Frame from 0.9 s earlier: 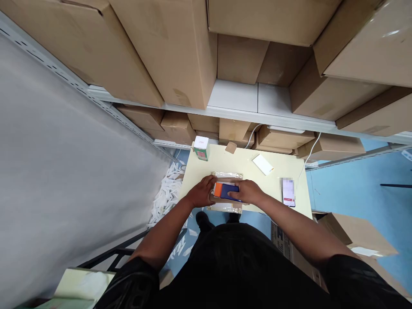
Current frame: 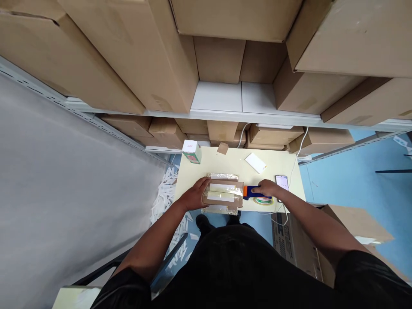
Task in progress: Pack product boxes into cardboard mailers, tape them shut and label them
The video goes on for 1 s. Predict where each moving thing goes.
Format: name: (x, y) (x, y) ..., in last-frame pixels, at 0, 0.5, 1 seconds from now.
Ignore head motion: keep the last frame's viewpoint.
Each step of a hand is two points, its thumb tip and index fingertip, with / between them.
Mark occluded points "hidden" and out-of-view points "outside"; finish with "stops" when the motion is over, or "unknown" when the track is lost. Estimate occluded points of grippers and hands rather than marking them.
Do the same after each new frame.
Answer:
blue and orange tape dispenser: (256, 193) (256, 185) (256, 186)
brown cardboard mailer box: (223, 194) (225, 194) (226, 202)
left hand: (207, 205)/(211, 179) (211, 189)/(208, 175) (209, 198)/(208, 190)
right hand: (251, 191)/(260, 193) (257, 190)/(260, 191) (252, 193)/(246, 194)

